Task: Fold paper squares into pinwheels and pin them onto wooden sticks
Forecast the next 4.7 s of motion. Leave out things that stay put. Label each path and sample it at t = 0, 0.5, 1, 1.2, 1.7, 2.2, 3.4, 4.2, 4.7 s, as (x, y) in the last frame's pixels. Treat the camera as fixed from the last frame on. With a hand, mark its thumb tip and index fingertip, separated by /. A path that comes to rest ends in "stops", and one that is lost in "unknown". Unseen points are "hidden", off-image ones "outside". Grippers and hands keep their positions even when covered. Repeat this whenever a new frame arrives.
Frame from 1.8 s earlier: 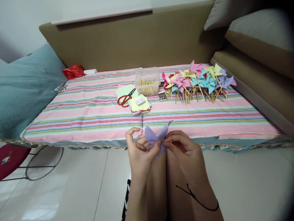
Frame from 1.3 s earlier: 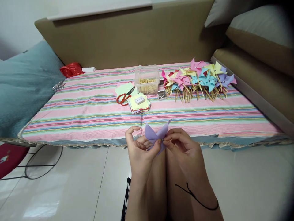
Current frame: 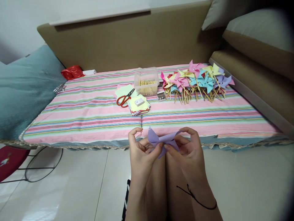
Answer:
purple paper pinwheel: (162, 140) (163, 144) (165, 146) (165, 147) (166, 145) (169, 145) (155, 137) hidden hidden
left hand: (163, 142)/(143, 132) (163, 143)/(146, 133) (164, 143)/(146, 134) (164, 144)/(147, 134) (166, 144)/(147, 132) (170, 148)/(150, 130) (155, 138)/(141, 128) unknown
right hand: (166, 145)/(180, 131) (166, 145)/(180, 132) (166, 146)/(181, 133) (168, 145)/(182, 133) (170, 144)/(183, 129) (171, 145)/(184, 130) (160, 138)/(166, 121) (137, 82)/(138, 82) (139, 84)/(141, 84)

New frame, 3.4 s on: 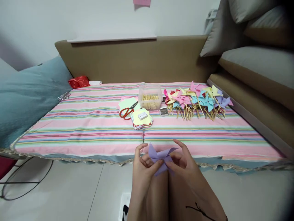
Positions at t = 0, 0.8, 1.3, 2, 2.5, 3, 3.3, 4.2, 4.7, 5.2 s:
purple paper pinwheel: (162, 158) hidden hidden (143, 161) outside outside outside outside outside (170, 196)
wooden stick: hidden hidden (147, 94) (163, 133) (193, 202) outside outside outside outside (199, 213)
right hand: (168, 159)/(173, 140) (142, 96)/(144, 95) (144, 98)/(146, 98) (162, 137)/(156, 133) (205, 216)/(194, 208) outside outside outside outside (198, 220)/(187, 210)

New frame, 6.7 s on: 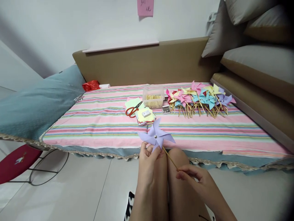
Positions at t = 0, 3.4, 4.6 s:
purple paper pinwheel: (156, 137) (209, 87) (209, 87)
left hand: (161, 145)/(155, 141) (154, 134)/(154, 132) (143, 118)/(141, 113)
right hand: (179, 170)/(176, 174) (176, 117)/(166, 114) (150, 114)/(152, 109)

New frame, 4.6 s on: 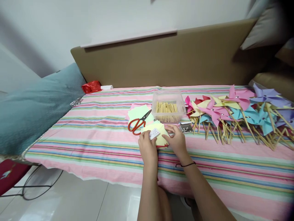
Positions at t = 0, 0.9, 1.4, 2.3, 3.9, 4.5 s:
yellow paper square with slits: (157, 133) (165, 133) (202, 145) hidden hidden hidden
small white box: (154, 133) (153, 134) (156, 137) (164, 150) stops
right hand: (164, 134)/(166, 126) (176, 130)/(176, 132) (207, 146)/(209, 148) unknown

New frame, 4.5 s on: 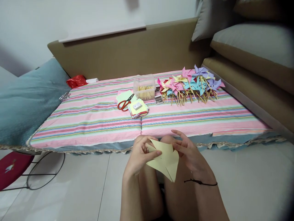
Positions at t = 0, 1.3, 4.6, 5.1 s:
yellow paper square with slits: (164, 158) (163, 159) (162, 146) (159, 144)
right hand: (172, 142)/(172, 131) (164, 144)/(165, 134) (164, 146)/(167, 147) (164, 143)/(172, 128)

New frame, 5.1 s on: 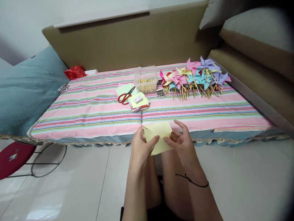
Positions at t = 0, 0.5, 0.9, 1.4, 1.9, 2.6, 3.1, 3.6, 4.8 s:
yellow paper square with slits: (159, 138) (161, 139) (162, 152) (164, 149) (163, 149) (164, 148) (164, 149) (164, 139) (164, 145)
left hand: (160, 135)/(152, 130) (155, 132)/(151, 128) (160, 141)/(157, 134) (160, 141)/(162, 143) (162, 145)/(162, 140) (163, 144)/(160, 137) (164, 146)/(158, 136) (163, 136)/(149, 134) (164, 143)/(150, 133)
right hand: (165, 137)/(173, 122) (166, 137)/(175, 123) (164, 150)/(166, 131) (165, 145)/(169, 128) (164, 146)/(168, 128) (164, 144)/(168, 128) (164, 146)/(168, 128) (165, 137)/(174, 123) (165, 140)/(171, 128)

